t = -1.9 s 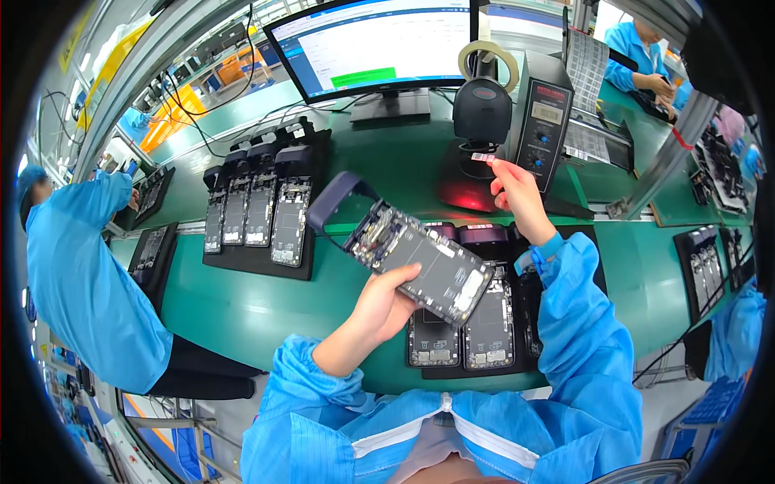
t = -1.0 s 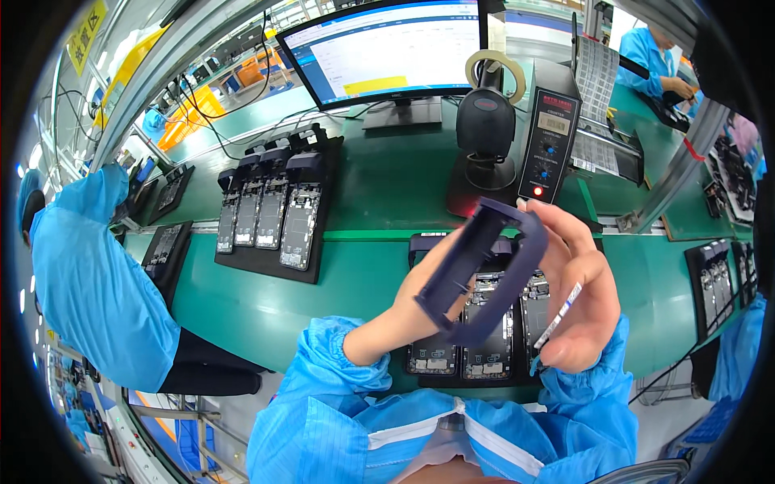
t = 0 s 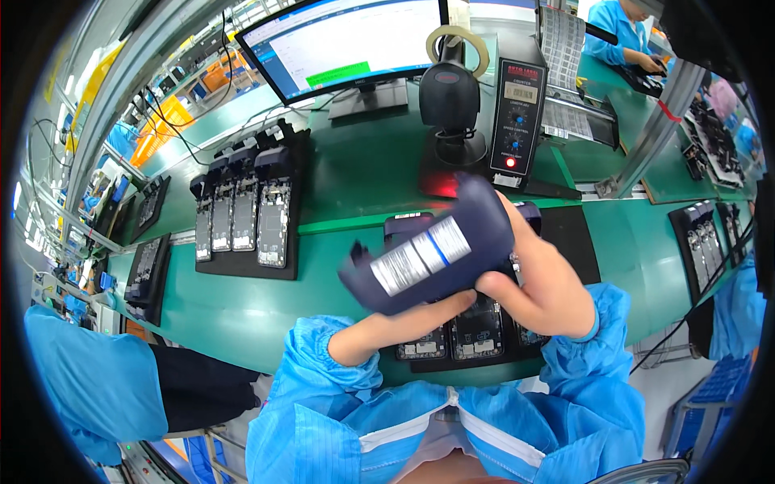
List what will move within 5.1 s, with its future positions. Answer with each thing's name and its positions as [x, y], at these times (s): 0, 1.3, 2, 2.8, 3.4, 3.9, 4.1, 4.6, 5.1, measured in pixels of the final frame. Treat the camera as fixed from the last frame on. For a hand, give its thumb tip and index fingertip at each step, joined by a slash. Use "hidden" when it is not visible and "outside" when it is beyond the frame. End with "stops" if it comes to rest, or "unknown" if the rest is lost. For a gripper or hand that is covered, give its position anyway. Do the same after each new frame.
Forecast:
dark purple handheld terminal with open back: [430, 252] [587, 269] [572, 276] [572, 276] [572, 276] [598, 307] [613, 336] [650, 344] [701, 212]
dark purple handheld terminal with open back: [419, 336] [419, 336] [419, 336] [419, 336] [419, 336] [450, 268] [485, 263] [547, 244] [606, 137]
dark purple handheld terminal with open back: [476, 317] [476, 317] [476, 317] [476, 317] [476, 317] [501, 292] [525, 295] [578, 283] [636, 166]
dark purple handheld terminal with open back: [528, 332] [528, 332] [528, 332] [528, 332] [528, 332] [551, 294] [576, 308] [626, 315] [672, 193]
black foam tray: [569, 254] [569, 254] [569, 254] [569, 254] [476, 289] [532, 360] [510, 350] [564, 303] [637, 195]
small white barcode label: [420, 255] [586, 200] [567, 204] [567, 204] [567, 204] [618, 233] [659, 263] hidden hidden
left hand: [472, 297]/[479, 261] [417, 343]/[413, 307] [415, 354]/[414, 314] [413, 352]/[412, 314] [399, 302]/[404, 277] [447, 287]/[447, 253] [474, 278]/[481, 243] [541, 250]/[554, 226] [578, 125]/[600, 131]
right hand: [482, 278]/[481, 194] [606, 265]/[611, 243] [587, 274]/[591, 254] [582, 281]/[587, 259] [610, 312]/[618, 303] [599, 368]/[612, 349] [593, 398]/[613, 382] [626, 404]/[645, 386] [704, 252]/[706, 253]

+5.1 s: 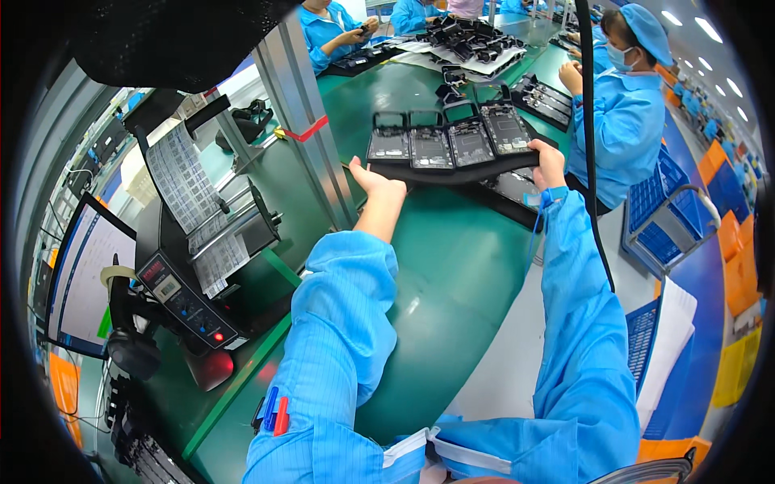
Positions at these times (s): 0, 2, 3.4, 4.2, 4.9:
black foam tray: outside outside outside [459, 404] [547, 363]
dark purple handheld terminal with open back: hidden hidden hidden [350, 459] [354, 426]
dark purple handheld terminal with open back: hidden hidden outside [379, 403] [390, 370]
dark purple handheld terminal with open back: hidden hidden outside [422, 353] [441, 327]
dark purple handheld terminal with open back: hidden hidden [271, 460] [445, 303] [449, 269]
left hand: [355, 154]/[376, 143] outside/[245, 483] unknown
right hand: [531, 142]/[533, 140] [474, 83]/[472, 83] [340, 453]/[314, 433] [493, 348]/[459, 289] [354, 162]/[353, 175]

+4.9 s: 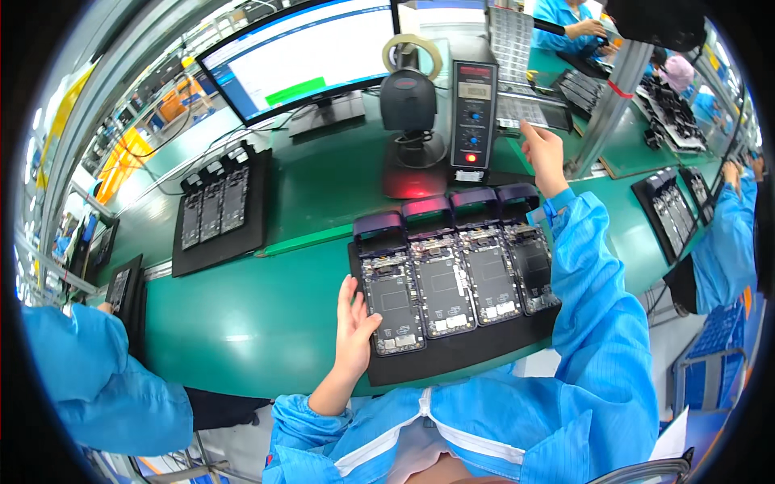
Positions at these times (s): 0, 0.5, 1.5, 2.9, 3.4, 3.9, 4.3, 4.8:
dark purple handheld terminal with open back: [389, 287] [357, 260] [376, 268] [396, 302] stops
dark purple handheld terminal with open back: [440, 270] [440, 270] [440, 270] [437, 269] [459, 283] [390, 259] [345, 165] [377, 198]
small white barcode label: hidden [413, 143] [410, 266] hidden [373, 232] stops
small white barcode label: hidden hidden hidden hidden [538, 124] [476, 152] [472, 147] [467, 165]
left hand: [375, 315]/[345, 276] [380, 282]/[382, 255] [400, 278]/[390, 252] [420, 227]/[400, 193] [457, 309]/[420, 218] [426, 292]/[422, 258] [360, 164]/[364, 159] [403, 229]/[398, 213]
right hand: [523, 123]/[519, 132] [433, 154]/[428, 163] [399, 284]/[406, 253] [542, 125]/[537, 130] [544, 127]/[539, 131] [490, 134]/[484, 134] [480, 135]/[481, 151] [462, 179]/[466, 159]

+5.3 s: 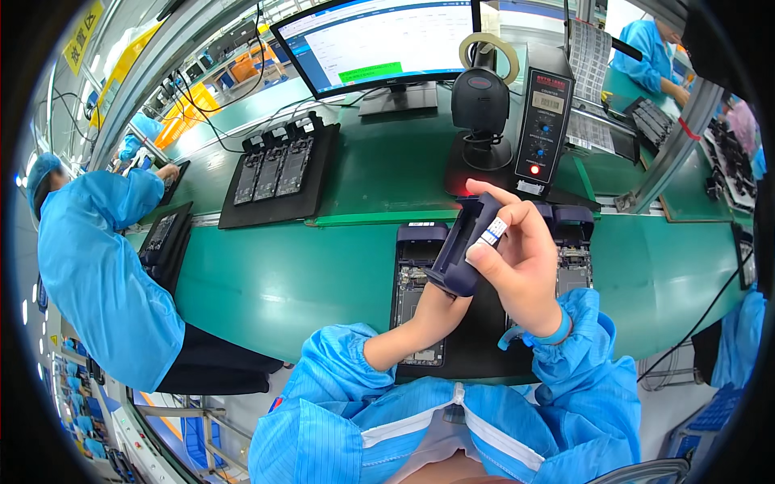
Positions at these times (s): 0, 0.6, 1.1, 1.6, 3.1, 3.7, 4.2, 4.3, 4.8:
dark purple handheld terminal with open back: [467, 244] [472, 295] [478, 299] stops
dark purple handheld terminal with open back: [539, 220] [527, 276] [557, 284] [533, 294] [492, 232] [525, 277] [528, 298] stops
dark purple handheld terminal with open back: [573, 264] [573, 264] [573, 264] [573, 264] [573, 264] [573, 264] [593, 268] [584, 276] [476, 243]
small white barcode label: [488, 238] [478, 214] [473, 218] stops
small white barcode label: hidden hidden hidden [592, 149] [521, 247] [526, 186] [523, 219] stops
left hand: [472, 278]/[474, 259] [468, 316]/[445, 267] [490, 330]/[475, 263] [524, 341]/[533, 320] [505, 256]/[502, 224] [529, 300]/[531, 275] [535, 311]/[515, 241] [558, 320]/[555, 277] [489, 274]/[493, 253]
right hand: [472, 250]/[490, 216] [517, 208]/[520, 202] [565, 204]/[565, 195] [600, 147]/[591, 156] [510, 274]/[529, 229] [582, 174]/[584, 181] [589, 179]/[586, 188] [623, 171]/[609, 190] [607, 151]/[601, 156]

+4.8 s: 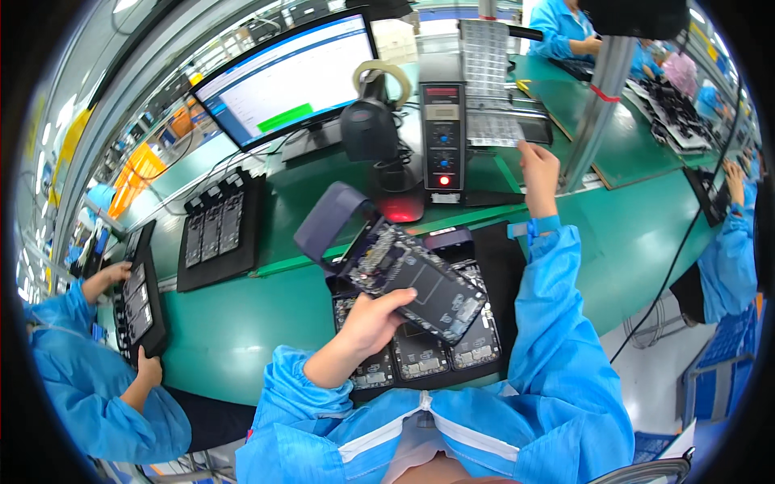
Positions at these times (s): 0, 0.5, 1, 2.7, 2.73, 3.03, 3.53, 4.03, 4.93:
dark purple handheld terminal with open back: [394, 266] [320, 230] [316, 216] [532, 271] [538, 276] [525, 286] [512, 283] stops
small white barcode label: [515, 143] [411, 163] [493, 204] [534, 190] [540, 199] [512, 221] [497, 222] stops
left hand: [412, 293]/[415, 271] [341, 233]/[354, 219] [341, 220]/[344, 210] [367, 350]/[340, 314] [361, 354]/[335, 322] [370, 363]/[344, 331] [368, 362]/[343, 329] [379, 367]/[379, 339] [377, 367]/[368, 334]
right hand: [523, 141]/[518, 148] [429, 162]/[422, 171] [470, 205]/[489, 195] [555, 279]/[562, 252] [568, 280]/[574, 256] [552, 285]/[556, 267] [556, 279]/[560, 259] [562, 278]/[558, 266] [561, 278]/[556, 269]

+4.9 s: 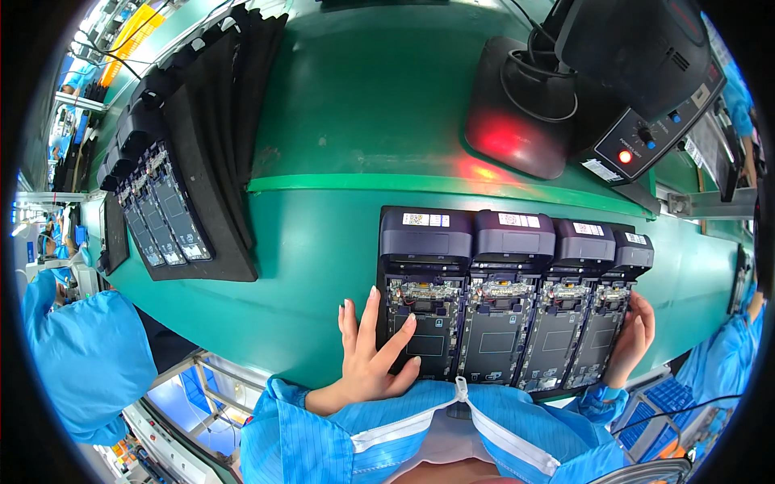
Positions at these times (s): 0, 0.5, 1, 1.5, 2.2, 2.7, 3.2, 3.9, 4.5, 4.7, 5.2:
black foam tray: [527, 321] [527, 321] [527, 321] [527, 321] [527, 321] [527, 321] [535, 347] [697, 336] [731, 363] stops
dark purple handheld terminal with open back: [421, 305] [421, 305] [421, 305] [421, 305] [421, 305] [421, 305] [462, 335] [697, 324] [731, 353] hidden hidden
dark purple handheld terminal with open back: [501, 307] [501, 307] [501, 307] [501, 307] [501, 307] [501, 307] [536, 341] [708, 331] [738, 358] hidden hidden
dark purple handheld terminal with open back: [563, 312] [563, 312] [563, 312] [563, 312] [563, 312] [563, 312] [587, 343] [715, 338] hidden hidden hidden
dark purple handheld terminal with open back: [608, 315] [608, 315] [608, 315] [608, 315] [608, 315] [608, 315] [632, 347] [723, 357] hidden hidden hidden
small white barcode label: [425, 219] [425, 219] [425, 219] [425, 219] [425, 219] [425, 219] [486, 228] hidden hidden hidden hidden
small white barcode label: [518, 220] [518, 220] [518, 220] [518, 220] [518, 220] [518, 220] [571, 235] hidden hidden hidden hidden
small white barcode label: [589, 229] [589, 229] [589, 229] [589, 229] [589, 229] [589, 229] [629, 254] hidden hidden hidden hidden
small white barcode label: [636, 238] [636, 238] [636, 238] [636, 238] [636, 238] [636, 238] [665, 262] hidden hidden hidden hidden
left hand: [416, 360]/[416, 322] [413, 357]/[415, 322] [407, 361]/[414, 331] [408, 357]/[398, 318] [402, 355]/[375, 309] [394, 355]/[374, 301] [402, 340]/[416, 253] [568, 329]/[608, 315] [593, 315]/[614, 280] [499, 296]/[504, 275] [141, 224]/[144, 227]
right hand: [639, 317]/[637, 299] [639, 316]/[636, 300] [638, 317]/[635, 301] [635, 319]/[634, 301] [630, 318]/[632, 303] [628, 320]/[630, 300] [595, 350]/[641, 329] [655, 331]/[675, 319] [658, 253]/[665, 252] [554, 288]/[556, 282] [262, 243]/[268, 205]

